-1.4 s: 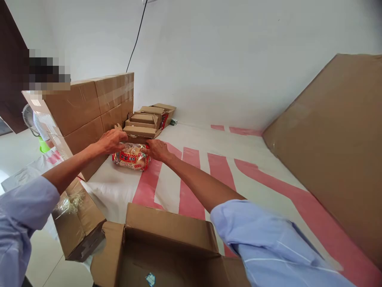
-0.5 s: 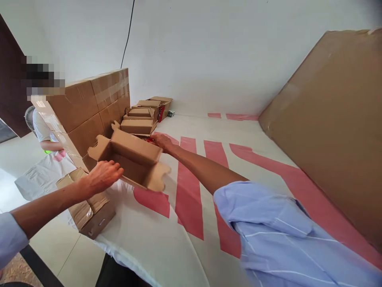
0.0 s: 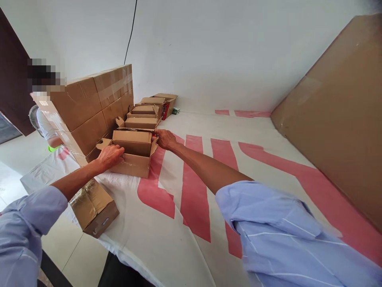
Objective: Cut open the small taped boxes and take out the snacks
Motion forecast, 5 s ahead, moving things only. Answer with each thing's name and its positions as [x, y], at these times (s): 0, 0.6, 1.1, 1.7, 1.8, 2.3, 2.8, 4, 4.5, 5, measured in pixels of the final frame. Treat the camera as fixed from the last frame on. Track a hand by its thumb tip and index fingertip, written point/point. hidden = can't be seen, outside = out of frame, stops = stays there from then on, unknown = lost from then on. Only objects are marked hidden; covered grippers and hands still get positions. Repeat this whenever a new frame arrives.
small open cardboard box: [130, 153] [120, 165] stops
small taped cardboard box: [94, 207] [94, 207] [125, 234] [161, 237] [157, 236] [171, 257] [169, 259] [168, 259] [170, 257] [177, 259]
green utility knife: hidden [319, 283] [319, 283] [328, 271] [316, 262] [282, 267] [243, 273] [177, 235] [178, 233] [192, 233]
left hand: [121, 159]/[121, 157] [94, 165]/[94, 163] [93, 203]/[98, 202] [126, 218]/[126, 204] [127, 217]/[126, 203] [128, 228]/[131, 223] [133, 238]/[138, 226] [134, 238]/[143, 218] [132, 237]/[145, 219] [131, 234]/[146, 221]
right hand: [152, 138]/[152, 136] [172, 176]/[171, 169] [163, 226]/[156, 207] [284, 247]/[275, 236] [302, 258]/[295, 251] [298, 268]/[273, 258] [227, 281]/outside [180, 246]/[178, 251] [182, 243]/[182, 250] [193, 245]/[188, 247]

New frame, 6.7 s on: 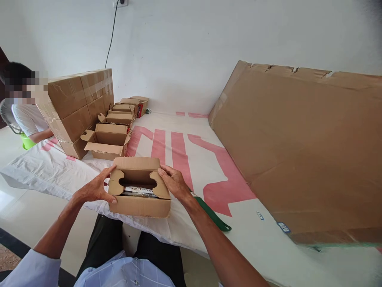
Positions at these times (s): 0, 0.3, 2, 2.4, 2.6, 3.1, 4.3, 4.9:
small taped cardboard box: [140, 188] [130, 189] [134, 195] [135, 192] [134, 193] [137, 200] [128, 197] [128, 197]
white Super Meal snack packet: [138, 191] [138, 191] [121, 191] [126, 188] [129, 188] [136, 178] [118, 153] [126, 163]
left hand: [117, 202]/[117, 164] [109, 202]/[108, 166] [114, 178]/[111, 171] [116, 177]/[112, 170] [117, 182]/[112, 172] [106, 178]/[113, 164] [116, 163]/[118, 154] [123, 177]/[125, 161]
right hand: [158, 169]/[154, 170] [147, 169]/[147, 174] [140, 186]/[140, 190] [140, 190]/[139, 187] [140, 188]/[139, 188] [145, 168]/[147, 175] [154, 145]/[142, 149] [145, 153]/[141, 151]

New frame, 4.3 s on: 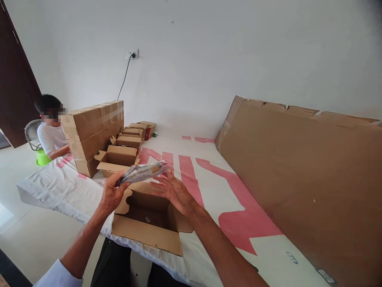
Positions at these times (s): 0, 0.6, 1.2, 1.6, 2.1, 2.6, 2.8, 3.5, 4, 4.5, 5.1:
small taped cardboard box: [149, 216] [149, 216] [149, 216] [149, 216] [149, 216] [149, 216] [149, 216] [147, 217] [151, 231] stops
white Super Meal snack packet: [142, 173] [147, 182] [143, 177] [142, 176] [142, 175] [142, 179] [142, 179] [187, 166] [167, 183] [175, 186] [157, 182]
left hand: [131, 182]/[133, 173] [137, 196]/[138, 181] [133, 193]/[133, 179] [133, 192]/[132, 178] [133, 190]/[132, 178] [132, 195]/[132, 180] [131, 196]/[131, 179] [130, 235]/[137, 229] [118, 183]/[114, 185] [125, 172]/[122, 175] [124, 165]/[120, 169]
right hand: [167, 168]/[155, 170] [158, 175]/[154, 172] [153, 175]/[150, 173] [152, 175]/[151, 171] [153, 174]/[151, 171] [153, 178]/[150, 176] [154, 178]/[150, 177] [191, 180]/[191, 177] [172, 189]/[173, 187] [179, 192]/[179, 194] [164, 186]/[165, 184]

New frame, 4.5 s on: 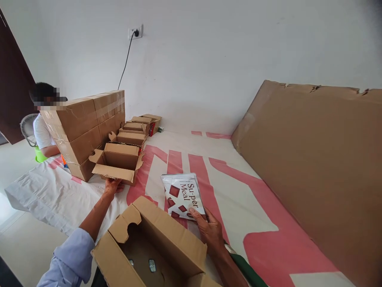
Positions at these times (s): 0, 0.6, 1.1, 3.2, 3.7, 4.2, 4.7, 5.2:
small taped cardboard box: [152, 251] [152, 251] [152, 251] [152, 251] [149, 244] [144, 226] [116, 182] [113, 182]
white Super Meal snack packet: [183, 196] [161, 191] [127, 184] [115, 177] [115, 177] [115, 177] hidden hidden
small taped cardboard box: hidden hidden [49, 186] [79, 190] [65, 194] stops
left hand: [123, 176]/[120, 179] [122, 167]/[118, 172] [109, 182]/[109, 181] [98, 193]/[103, 185] [75, 202]/[88, 190] [113, 246]/[113, 246] [96, 202]/[99, 202] [118, 213]/[113, 216]
right hand: [190, 206]/[189, 205] [170, 199]/[171, 194] [136, 186]/[135, 183] outside [186, 255]/[184, 238] [173, 235]/[169, 221] [150, 222]/[153, 201] [171, 226]/[169, 220]

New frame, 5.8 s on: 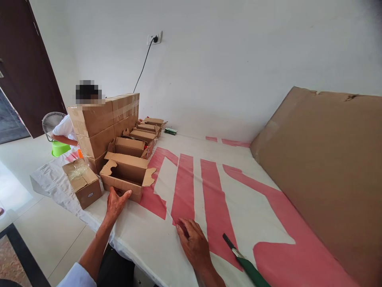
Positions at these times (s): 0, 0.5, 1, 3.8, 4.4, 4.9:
small taped cardboard box: [126, 176] [126, 175] [131, 171] [174, 212] [140, 203] [123, 176]
left hand: [130, 190]/[119, 191] [127, 186]/[118, 188] [113, 179]/[116, 173] unknown
right hand: [178, 224]/[176, 220] [179, 224]/[176, 219] [182, 222]/[178, 220] [199, 213]/[194, 210] [161, 190]/[166, 198] [145, 173]/[144, 175]

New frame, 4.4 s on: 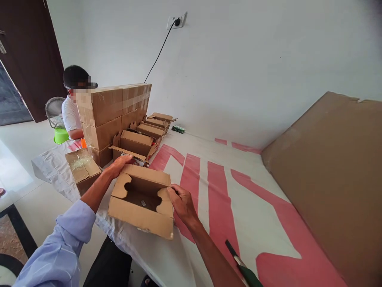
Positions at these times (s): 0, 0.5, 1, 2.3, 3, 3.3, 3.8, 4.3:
small taped cardboard box: [143, 199] [128, 170] [130, 161] hidden [132, 156] stops
small taped cardboard box: [84, 170] [84, 170] [84, 170] [84, 170] [81, 176] [104, 193] [147, 221] [148, 223]
left hand: [135, 156]/[134, 157] [131, 195]/[114, 183] [132, 171]/[123, 171] unknown
right hand: [168, 188]/[172, 197] [151, 170]/[148, 171] [171, 203]/[169, 202] [172, 205]/[169, 206] [171, 207]/[169, 208] [182, 222]/[179, 215] [183, 227]/[175, 212] [203, 239]/[198, 228]

